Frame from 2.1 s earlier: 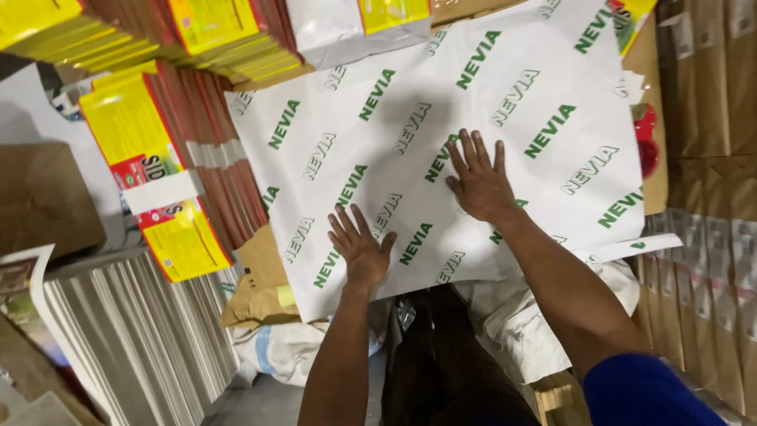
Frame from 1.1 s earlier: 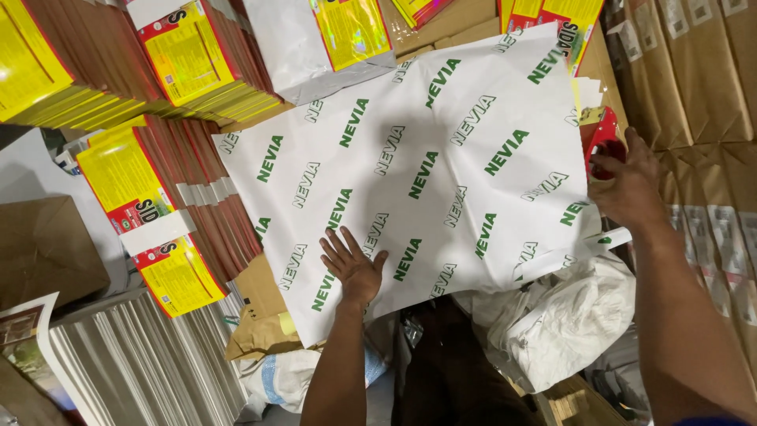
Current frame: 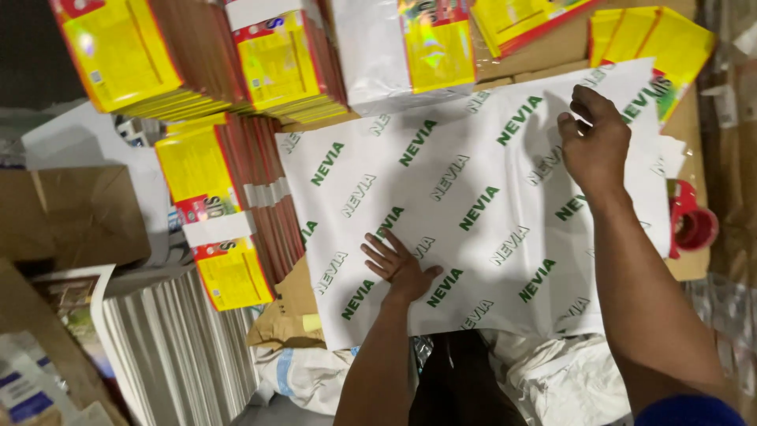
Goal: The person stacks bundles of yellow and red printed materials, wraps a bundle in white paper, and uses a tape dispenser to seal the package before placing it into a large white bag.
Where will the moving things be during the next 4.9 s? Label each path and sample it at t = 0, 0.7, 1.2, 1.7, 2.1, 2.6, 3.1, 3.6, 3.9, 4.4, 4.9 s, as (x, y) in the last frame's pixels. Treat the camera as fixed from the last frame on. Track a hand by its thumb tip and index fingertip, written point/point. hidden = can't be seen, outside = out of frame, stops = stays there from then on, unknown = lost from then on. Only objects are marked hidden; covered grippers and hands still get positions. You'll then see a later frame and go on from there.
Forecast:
banded stack of yellow and red labels: (216, 227) (216, 227) (216, 227) (190, 213) (194, 212) (184, 201) (182, 192) (187, 188) (196, 211) (202, 214) (211, 222)
left hand: (443, 269)/(381, 235) (361, 267)/(339, 253) (180, 309)/(211, 282) (176, 300)/(223, 279) (182, 289)/(218, 269) (230, 204)/(134, 194) (233, 197)/(133, 187) (248, 199)/(153, 179) (139, 192)/(125, 197) (167, 195)/(184, 196) (173, 205)/(201, 205)
right hand: (567, 121)/(573, 91) (406, 220)/(409, 202) (261, 319)/(254, 267) (258, 320)/(268, 260) (257, 325)/(260, 263) (259, 328)/(256, 263) (273, 323)/(271, 262) (282, 291)/(283, 240) (222, 221)/(252, 188) (205, 217)/(250, 183) (208, 230)/(248, 193)

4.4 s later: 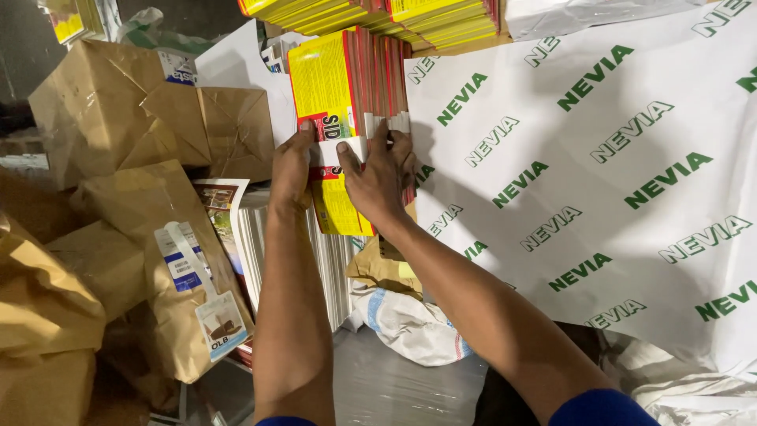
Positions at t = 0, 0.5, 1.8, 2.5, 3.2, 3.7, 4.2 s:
banded stack of yellow and red labels: (335, 149) (340, 158) (543, 253) (573, 208) (568, 195) (563, 193) (590, 193)
left hand: (307, 125)/(321, 128) (311, 136)/(334, 139) (510, 240)/(504, 216) (499, 221)/(498, 203) (503, 268)/(530, 242) (510, 261)/(530, 244) (501, 120)/(551, 109)
right hand: (338, 152)/(384, 121) (339, 166)/(380, 132) (562, 265)/(582, 230) (617, 197)/(675, 172) (547, 69)/(609, 88) (546, 66)/(610, 78) (702, 92)/(621, 115)

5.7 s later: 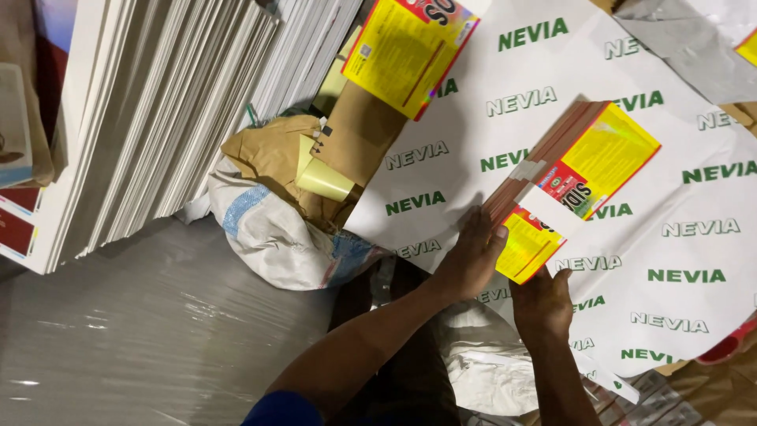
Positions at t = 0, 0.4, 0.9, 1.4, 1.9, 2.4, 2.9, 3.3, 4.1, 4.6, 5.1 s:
banded stack of yellow and red labels: (556, 207) (538, 193) (540, 199) (570, 229) (579, 233) stops
banded stack of yellow and red labels: (420, 35) (420, 35) (420, 35) (420, 35) outside outside outside outside (432, 3) (424, 1) (427, 31)
left hand: (499, 233)/(488, 209) (498, 248)/(468, 201) (460, 244)/(473, 210) (481, 167)/(479, 130) (509, 44)/(498, 4) (499, 34)/outside (498, 37)/outside (500, 35)/outside outside outside outside/(426, 12)
right hand: (565, 265)/(524, 246) (560, 248)/(520, 229) (564, 237)/(517, 221) (602, 286)/(557, 262) (602, 290)/(553, 247) (568, 283)/(538, 254) (571, 286)/(539, 258) (623, 250)/(656, 217) (454, 32)/(492, 46) (436, 32)/(478, 54) (454, 54)/(495, 68)

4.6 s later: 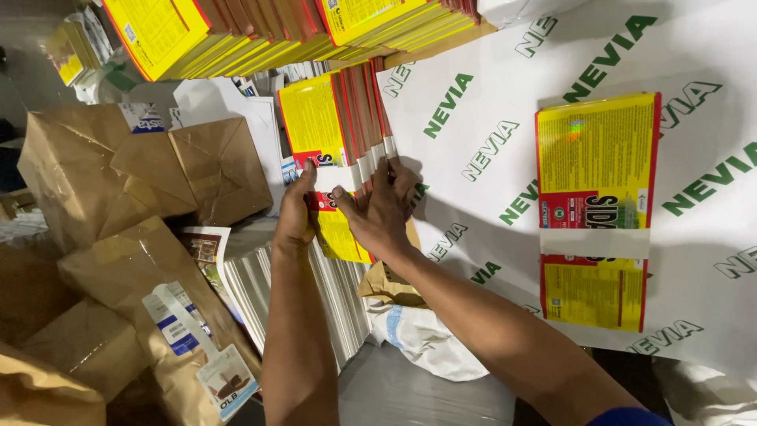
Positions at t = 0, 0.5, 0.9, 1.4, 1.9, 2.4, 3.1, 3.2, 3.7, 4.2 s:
banded stack of yellow and red labels: (595, 227) (595, 227) (595, 227) (595, 227) (595, 227) (584, 213) (602, 227) (603, 227) (601, 233) (578, 233)
banded stack of yellow and red labels: (331, 172) (338, 192) (357, 212) (511, 319) outside (731, 202) outside (748, 234) (725, 231) (695, 233)
left hand: (305, 164)/(327, 161) (312, 186)/(332, 180) (329, 206)/(346, 196) (486, 326)/(484, 295) outside (559, 204)/(537, 185) (539, 209)/(554, 193) (542, 210)/(562, 193) (541, 213)/(558, 192) (494, 213)/(513, 191)
right hand: (334, 197)/(388, 159) (341, 209)/(391, 170) (358, 236)/(410, 197) (556, 382)/(581, 281) outside outside/(743, 201) outside outside outside/(756, 143) outside

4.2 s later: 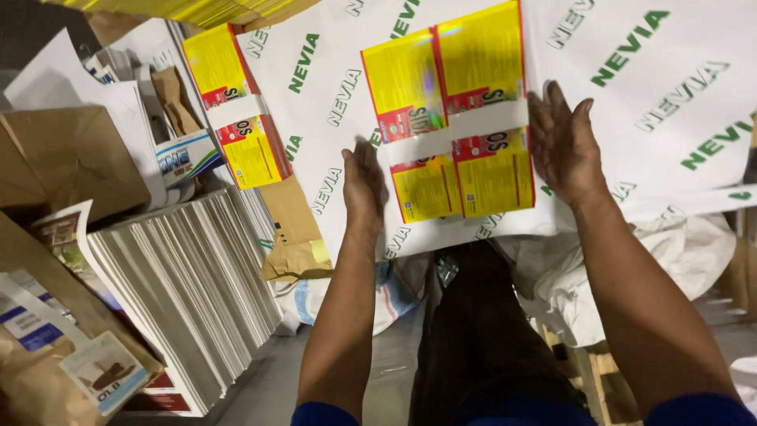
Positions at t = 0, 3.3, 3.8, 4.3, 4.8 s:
thin banded bundle of yellow and red labels: (234, 111) (216, 108) (193, 113) (329, 132) (369, 129)
left hand: (345, 152)/(364, 140) (241, 113)/(182, 112) (213, 114)/(169, 113) (359, 143)/(294, 117) (312, 121)/(343, 114)

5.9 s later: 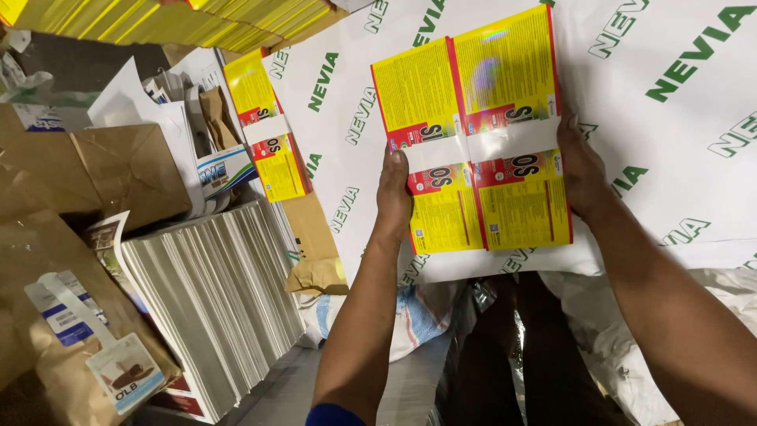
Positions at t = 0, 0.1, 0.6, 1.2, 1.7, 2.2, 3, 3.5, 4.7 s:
banded stack of yellow and red labels: (513, 137) (511, 136) (496, 123) (490, 89) (480, 62) (480, 62) (480, 62) (480, 62) (505, 98)
thin banded bundle of yellow and red labels: (433, 151) (432, 150) (408, 141) (395, 118) (358, 127) (361, 130) (367, 130) (369, 133) (434, 122)
left hand: (395, 152)/(401, 136) (397, 149)/(399, 130) (373, 144)/(388, 129) (343, 160)/(364, 143) (322, 174)/(346, 168) (325, 175)/(351, 172) (329, 174)/(350, 169) (332, 176)/(353, 169) (358, 188)/(379, 158)
right hand: (577, 115)/(553, 111) (572, 120)/(550, 112) (598, 194)/(567, 160) (546, 158)/(536, 124) (520, 114)/(518, 69) (526, 89)/(515, 67) (519, 106)/(500, 75) (521, 110)/(499, 84) (544, 133)/(559, 83)

